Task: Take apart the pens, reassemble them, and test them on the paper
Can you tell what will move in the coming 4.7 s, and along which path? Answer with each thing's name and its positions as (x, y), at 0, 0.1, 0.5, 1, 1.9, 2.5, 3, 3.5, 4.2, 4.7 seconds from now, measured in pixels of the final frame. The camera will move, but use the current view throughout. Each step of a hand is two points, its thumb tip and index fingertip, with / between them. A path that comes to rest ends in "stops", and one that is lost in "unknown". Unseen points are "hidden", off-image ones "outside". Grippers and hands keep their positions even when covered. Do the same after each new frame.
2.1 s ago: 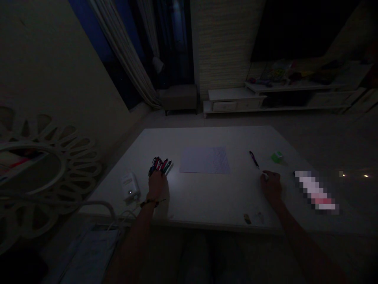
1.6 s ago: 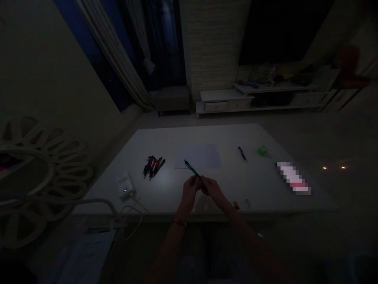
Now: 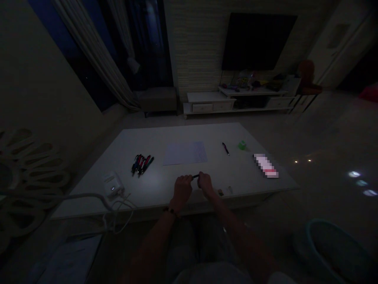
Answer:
black pen grip and tip section: (198, 176) (198, 176) (197, 175) (197, 176) (196, 175) (197, 174) (213, 169) (203, 167) stops
right hand: (195, 174)/(194, 180) (194, 175)/(194, 180) (198, 170)/(198, 178) (197, 174)/(198, 179) (196, 176)/(196, 175) (198, 173)/(199, 172) (214, 169)/(215, 168) (207, 165)/(206, 164) (206, 170)/(206, 169) (200, 179)/(199, 178)

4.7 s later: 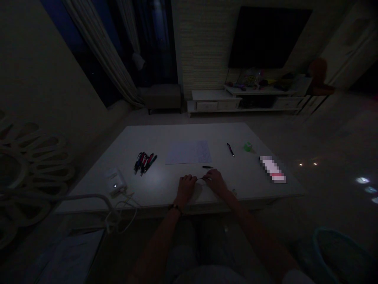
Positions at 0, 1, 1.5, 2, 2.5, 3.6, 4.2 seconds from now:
green pen (barrel): (196, 179) (194, 175) (197, 175) (197, 175) (198, 175) (198, 174) (196, 171)
thin pen refill: (201, 178) (207, 173) (207, 173) (207, 173) (204, 172) (202, 173) (201, 169)
left hand: (195, 182)/(196, 180) (196, 179)/(198, 176) (190, 177)/(189, 168) (162, 188)/(163, 184) (198, 176)/(199, 173) (196, 177)/(199, 174) (195, 175)/(197, 174)
right hand: (203, 179)/(202, 179) (233, 184)/(233, 178) (236, 186)/(236, 179) (244, 189)/(247, 182) (210, 173)/(210, 171) (206, 173)/(204, 172) (214, 170)/(214, 170)

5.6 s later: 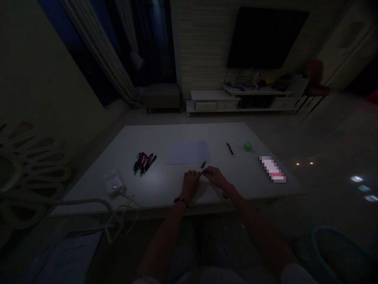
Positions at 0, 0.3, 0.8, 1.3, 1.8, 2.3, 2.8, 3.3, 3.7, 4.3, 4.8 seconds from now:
black pen grip and tip section: (204, 164) (204, 164) (203, 163) (211, 168) (203, 173) (202, 173) (204, 174) (204, 176) (204, 176) (206, 177) (208, 179)
right hand: (203, 174)/(201, 174) (205, 174)/(203, 167) (205, 164)/(204, 163) (211, 170)/(208, 168) (203, 174)/(202, 172) (203, 172)/(204, 175) (205, 171)/(208, 180) (205, 171)/(207, 180) (204, 173)/(207, 180) (205, 177)/(207, 181) (205, 182)/(207, 183)

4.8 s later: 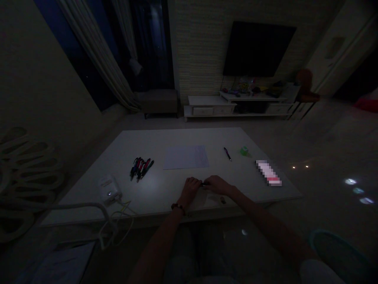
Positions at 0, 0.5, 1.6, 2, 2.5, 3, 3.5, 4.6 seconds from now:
green pen (barrel): (201, 183) (218, 154) (204, 135) (202, 138) (203, 140) (203, 141) (202, 141) (231, 145)
black pen grip and tip section: (206, 184) (209, 161) (196, 142) (194, 144) (195, 145) (195, 146) (194, 146) hidden
left hand: (202, 186)/(203, 183) (188, 169)/(191, 165) (189, 162)/(190, 159) (188, 162)/(190, 158) (188, 162)/(190, 159) (188, 162)/(190, 159) (188, 162)/(190, 159) (184, 161)/(185, 157)
right hand: (203, 187)/(205, 188) (212, 163)/(210, 162) (206, 132)/(204, 140) (199, 138)/(196, 144) (196, 144)/(196, 148) (198, 146)/(197, 149) (197, 147)/(197, 150) (231, 150)/(232, 145)

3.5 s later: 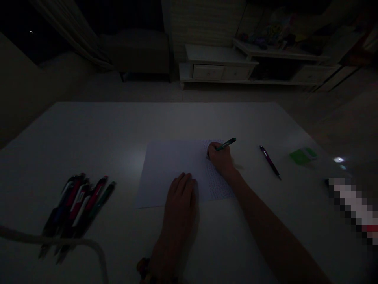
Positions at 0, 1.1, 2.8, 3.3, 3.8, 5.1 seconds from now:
green pen (barrel): (228, 143) (298, 153) (311, 180) stops
black pen grip and tip section: (210, 155) hidden (322, 196) stops
green pen (barrel): (105, 197) (105, 197) (187, 210) (208, 224) (203, 215) (197, 212)
black pen grip and tip section: (83, 229) (83, 229) (215, 255) (228, 246) (221, 235) (214, 239)
left hand: (193, 191)/(198, 180) (185, 206)/(189, 192) outside outside outside/(218, 275) (206, 276)/(209, 263)
right hand: (211, 148)/(210, 154) (282, 158)/(280, 145) outside outside outside (225, 277)/(222, 264)

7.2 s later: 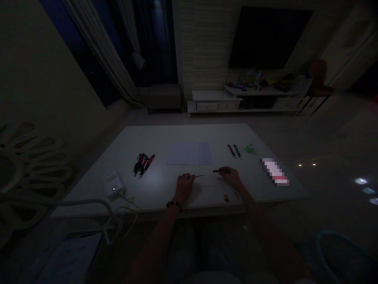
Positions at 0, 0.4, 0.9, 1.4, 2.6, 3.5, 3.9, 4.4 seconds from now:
black pen grip and tip section: (217, 171) (201, 169) stops
left hand: (192, 181)/(195, 178) (191, 181)/(194, 179) (192, 181)/(195, 179) (191, 181)/(193, 178) (194, 180)/(194, 176) (181, 186)/(181, 179) (189, 181)/(190, 178) (189, 177)/(190, 175)
right hand: (219, 172)/(218, 171) (204, 168)/(204, 168) (206, 176)/(206, 176) (206, 173)/(205, 172) (228, 188)/(228, 183) (221, 192)/(220, 189) (197, 182)/(196, 182) (202, 177)/(200, 173)

